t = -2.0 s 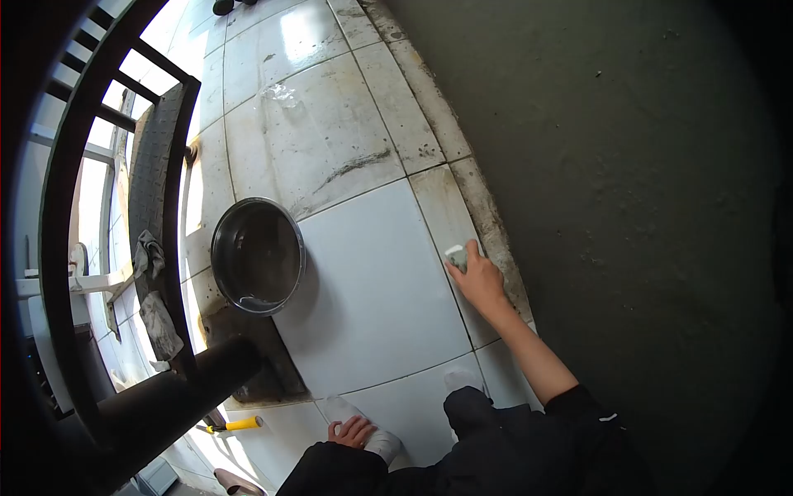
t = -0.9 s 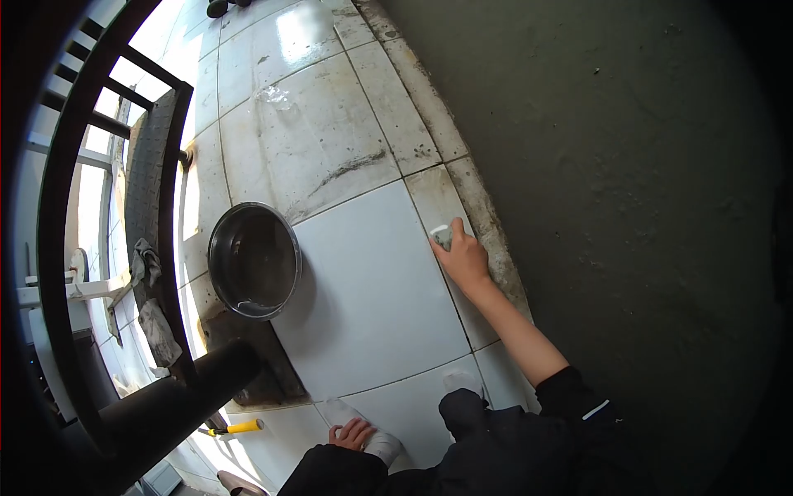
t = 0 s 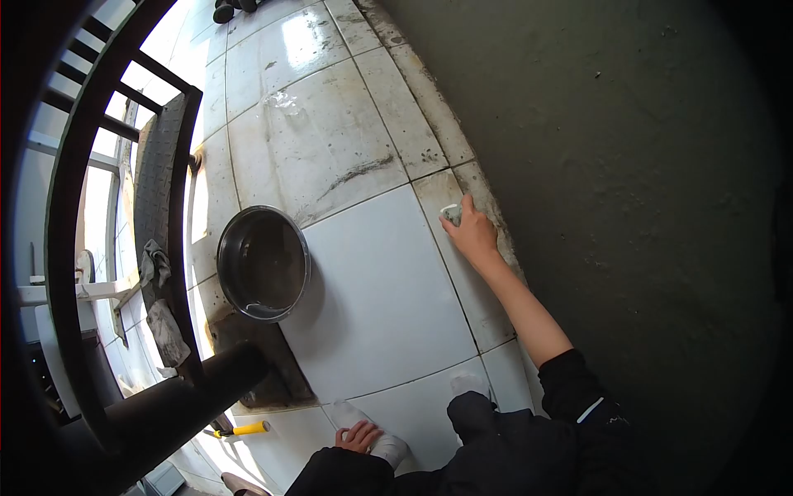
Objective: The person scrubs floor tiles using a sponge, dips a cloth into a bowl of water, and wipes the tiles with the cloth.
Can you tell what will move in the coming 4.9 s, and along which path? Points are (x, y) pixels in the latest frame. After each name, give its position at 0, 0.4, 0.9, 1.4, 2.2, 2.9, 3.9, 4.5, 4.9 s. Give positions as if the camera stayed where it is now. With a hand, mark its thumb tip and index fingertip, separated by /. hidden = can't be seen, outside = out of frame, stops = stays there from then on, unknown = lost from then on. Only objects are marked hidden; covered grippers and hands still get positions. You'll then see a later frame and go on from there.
white and green sponge: (454, 216) (457, 193) (449, 176) (434, 179) (438, 178) (458, 173) (453, 166) (435, 174) (449, 167)
right hand: (443, 219)/(466, 205) (446, 197)/(470, 185) (438, 184)/(462, 167) (426, 185)/(449, 164) (430, 185)/(448, 164) (445, 176)/(470, 163) (436, 173)/(460, 153) (427, 177)/(450, 158) (436, 173)/(459, 156)

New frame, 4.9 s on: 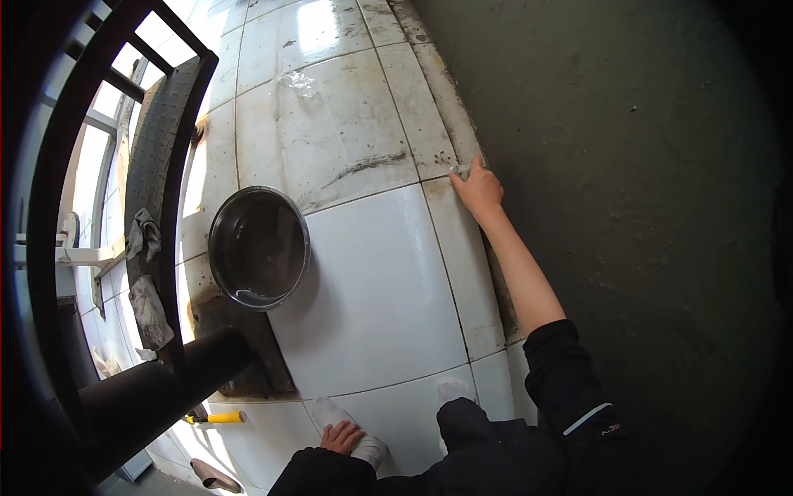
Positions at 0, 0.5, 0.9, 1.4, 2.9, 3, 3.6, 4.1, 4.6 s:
white and green sponge: (462, 172) (450, 176) (439, 179) (444, 175) (435, 193) (439, 211) (435, 184) (437, 178) (436, 178)
right hand: (449, 177)/(473, 163) (439, 180)/(465, 166) (431, 182)/(456, 167) (433, 180)/(460, 163) (424, 199)/(450, 185) (426, 215)/(452, 199) (426, 187)/(450, 171) (427, 185)/(446, 164) (426, 185)/(445, 164)

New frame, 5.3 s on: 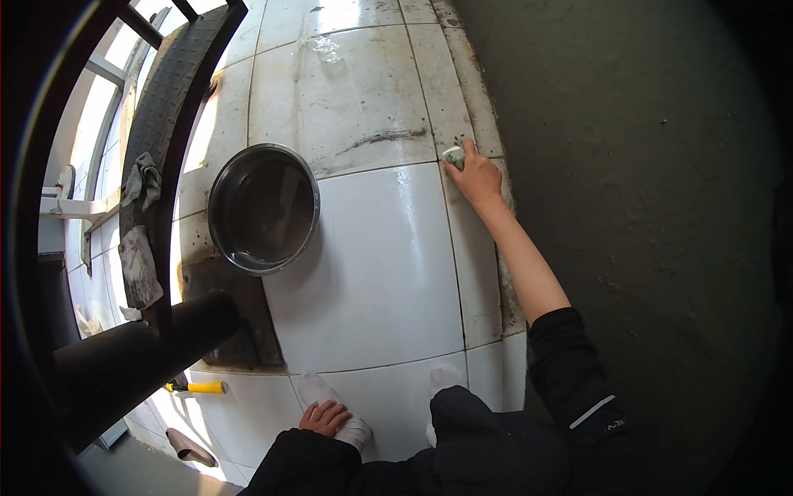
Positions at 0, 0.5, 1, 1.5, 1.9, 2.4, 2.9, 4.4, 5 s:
white and green sponge: (456, 157) (457, 158) (457, 159) (470, 191) (464, 204) (462, 212) (459, 187) (475, 221) (476, 249)
right hand: (446, 164)/(467, 144) (447, 165)/(467, 148) (446, 167)/(468, 150) (459, 196)/(481, 183) (451, 205)/(478, 194) (452, 217)/(476, 203) (448, 188)/(472, 173) (465, 222)/(487, 208) (466, 251)/(486, 240)

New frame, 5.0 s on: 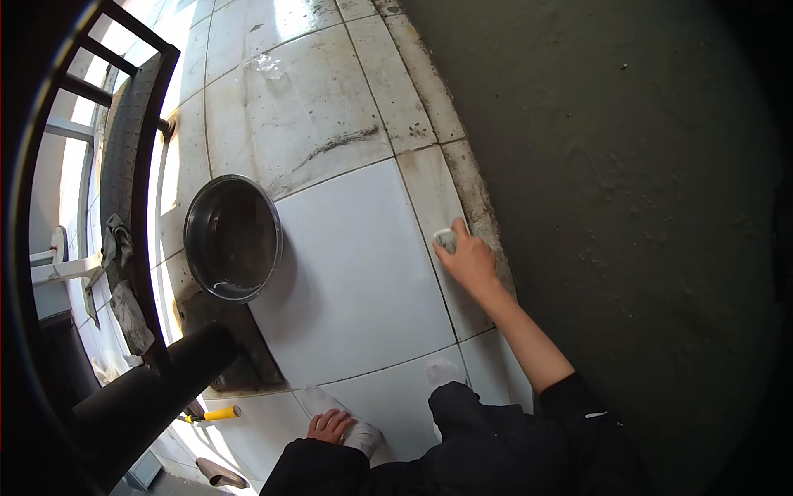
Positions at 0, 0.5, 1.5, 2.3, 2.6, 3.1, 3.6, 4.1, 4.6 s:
white and green sponge: (447, 241) (422, 190) (449, 291) (456, 301) (415, 188) (467, 320) (418, 193) (458, 303) (443, 256)
left hand: (349, 441)/(352, 420) (343, 431)/(351, 418) (347, 421)/(350, 414) (345, 419)/(348, 415) (346, 418)/(349, 413) (345, 420)/(349, 415) (346, 419)/(352, 413) (346, 421)/(351, 414) (355, 427)/(361, 421)
right hand: (437, 245)/(457, 230) (411, 191)/(433, 178) (438, 294)/(459, 278) (447, 306)/(464, 290) (405, 193)/(427, 178) (455, 323)/(475, 308) (409, 198)/(432, 182) (447, 306)/(465, 293) (433, 262)/(453, 246)

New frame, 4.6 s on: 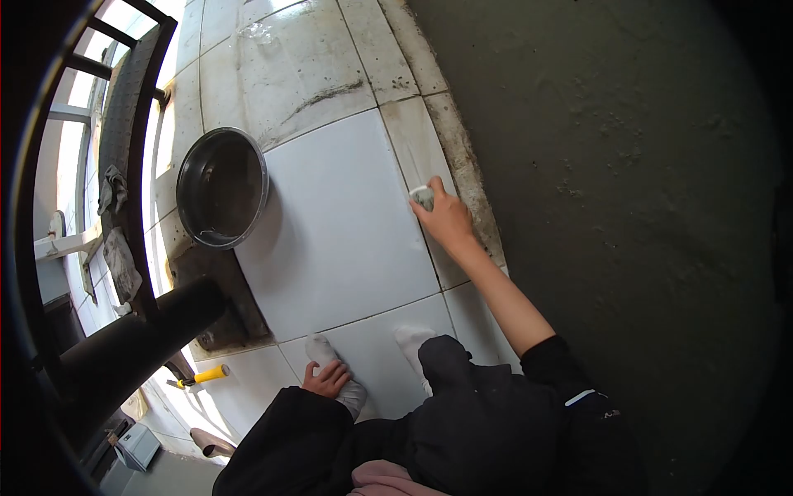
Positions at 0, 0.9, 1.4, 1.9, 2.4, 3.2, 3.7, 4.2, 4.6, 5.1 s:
white and green sponge: (424, 197) (459, 260) (454, 205) (461, 229) (476, 277) (473, 256) (453, 197) (441, 165) (440, 158) (452, 203)
right hand: (413, 203)/(433, 188) (448, 267)/(467, 252) (445, 208)/(463, 198) (448, 231)/(468, 218) (465, 278)/(484, 265) (461, 256)/(481, 247) (442, 199)/(465, 189) (431, 163)/(452, 156) (430, 161)/(454, 148) (441, 204)/(463, 195)

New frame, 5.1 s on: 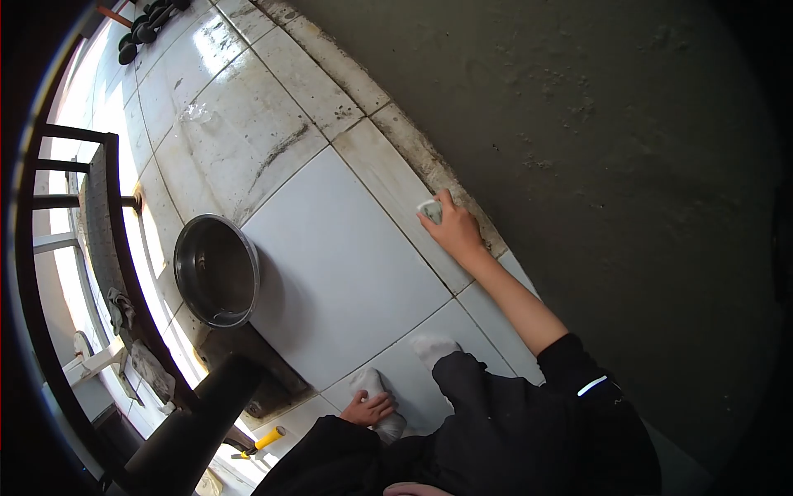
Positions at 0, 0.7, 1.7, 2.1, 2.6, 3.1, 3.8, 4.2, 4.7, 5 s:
white and green sponge: (431, 211) (456, 274) (452, 271) (348, 148) (447, 273) (352, 155) (368, 181) (385, 195) (391, 207) (344, 151)
right hand: (421, 216)/(439, 199) (446, 278)/(463, 261) (442, 277)/(458, 260) (343, 157)/(362, 134) (436, 278)/(453, 262) (347, 166)/(365, 142) (360, 187)/(374, 167) (378, 204)/(392, 181) (382, 212)/(397, 195) (337, 162)/(352, 138)

